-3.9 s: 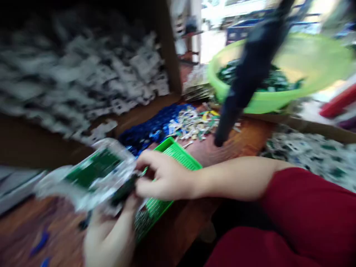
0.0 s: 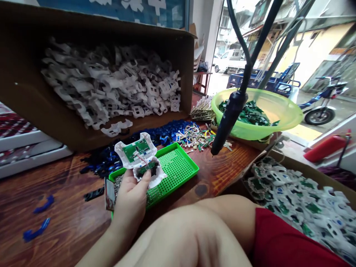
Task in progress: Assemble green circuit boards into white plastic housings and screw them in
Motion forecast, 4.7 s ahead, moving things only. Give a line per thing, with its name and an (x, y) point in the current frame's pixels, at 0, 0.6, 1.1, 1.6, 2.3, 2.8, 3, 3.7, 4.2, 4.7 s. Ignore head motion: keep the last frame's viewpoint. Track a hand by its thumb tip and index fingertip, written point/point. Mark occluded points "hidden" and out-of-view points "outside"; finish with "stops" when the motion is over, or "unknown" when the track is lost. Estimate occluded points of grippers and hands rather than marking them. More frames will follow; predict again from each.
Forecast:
white plastic housing with wired green circuit boards: (141, 159) (141, 162) (141, 187) (185, 239) (189, 230) (189, 231) (189, 231) (189, 229) stops
dark blue electric screwdriver: (229, 120) (229, 120) (235, 117) (207, 127) (170, 121) (169, 124) (183, 138) (189, 188) (188, 187) (191, 183)
left hand: (152, 167)/(146, 157) (152, 169)/(146, 156) (153, 198)/(144, 181) (195, 247)/(187, 227) (198, 235)/(186, 216) (199, 234)/(186, 218) stops

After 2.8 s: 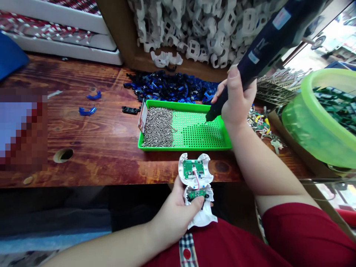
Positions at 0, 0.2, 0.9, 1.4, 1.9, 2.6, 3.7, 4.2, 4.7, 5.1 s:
white plastic housing with wired green circuit boards: (196, 187) (196, 187) (197, 186) (197, 184) (197, 183) (196, 184) (197, 183) (198, 181) (196, 179) (194, 180)
dark blue electric screwdriver: (261, 53) (278, 83) (275, 150) (269, 149) (277, 146) (282, 105) (267, 77) (274, 203) (271, 202) (267, 204)
right hand: (237, 69)/(232, 75) (299, 54)/(274, 64) (279, 144)/(260, 133) (282, 145)/(265, 137) (263, 139)/(251, 134) (304, 81)/(277, 83) (259, 58)/(262, 63) unknown

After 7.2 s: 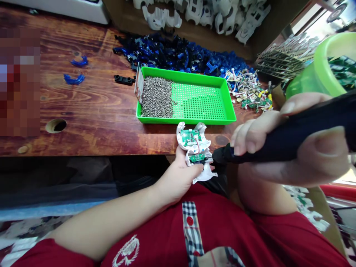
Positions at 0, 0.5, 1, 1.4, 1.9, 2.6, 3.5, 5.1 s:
dark blue electric screwdriver: (292, 135) (285, 153) (247, 61) (228, 11) (230, 11) (253, 64) (244, 69) (267, 120)

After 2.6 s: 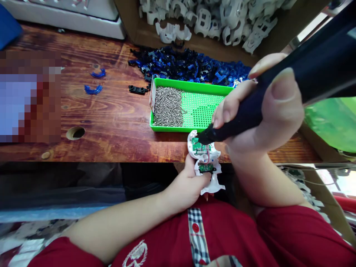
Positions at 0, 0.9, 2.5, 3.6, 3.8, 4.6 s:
dark blue electric screwdriver: (281, 88) (273, 90) (299, 136) (289, 144) (290, 148) (289, 74)

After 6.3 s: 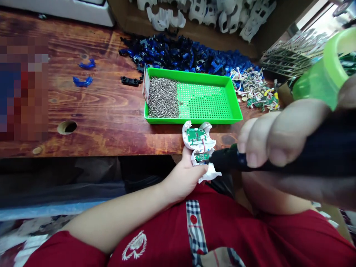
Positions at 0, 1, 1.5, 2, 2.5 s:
white plastic housing with wired green circuit boards: (199, 149) (201, 148) (214, 164) (216, 167) (218, 171)
dark blue electric screwdriver: (295, 150) (321, 130) (332, 123) (354, 121) (354, 121)
left hand: (211, 167)/(202, 142) (215, 161)/(199, 136) (223, 189)/(221, 166) (225, 191)/(215, 162) (223, 192)/(219, 160)

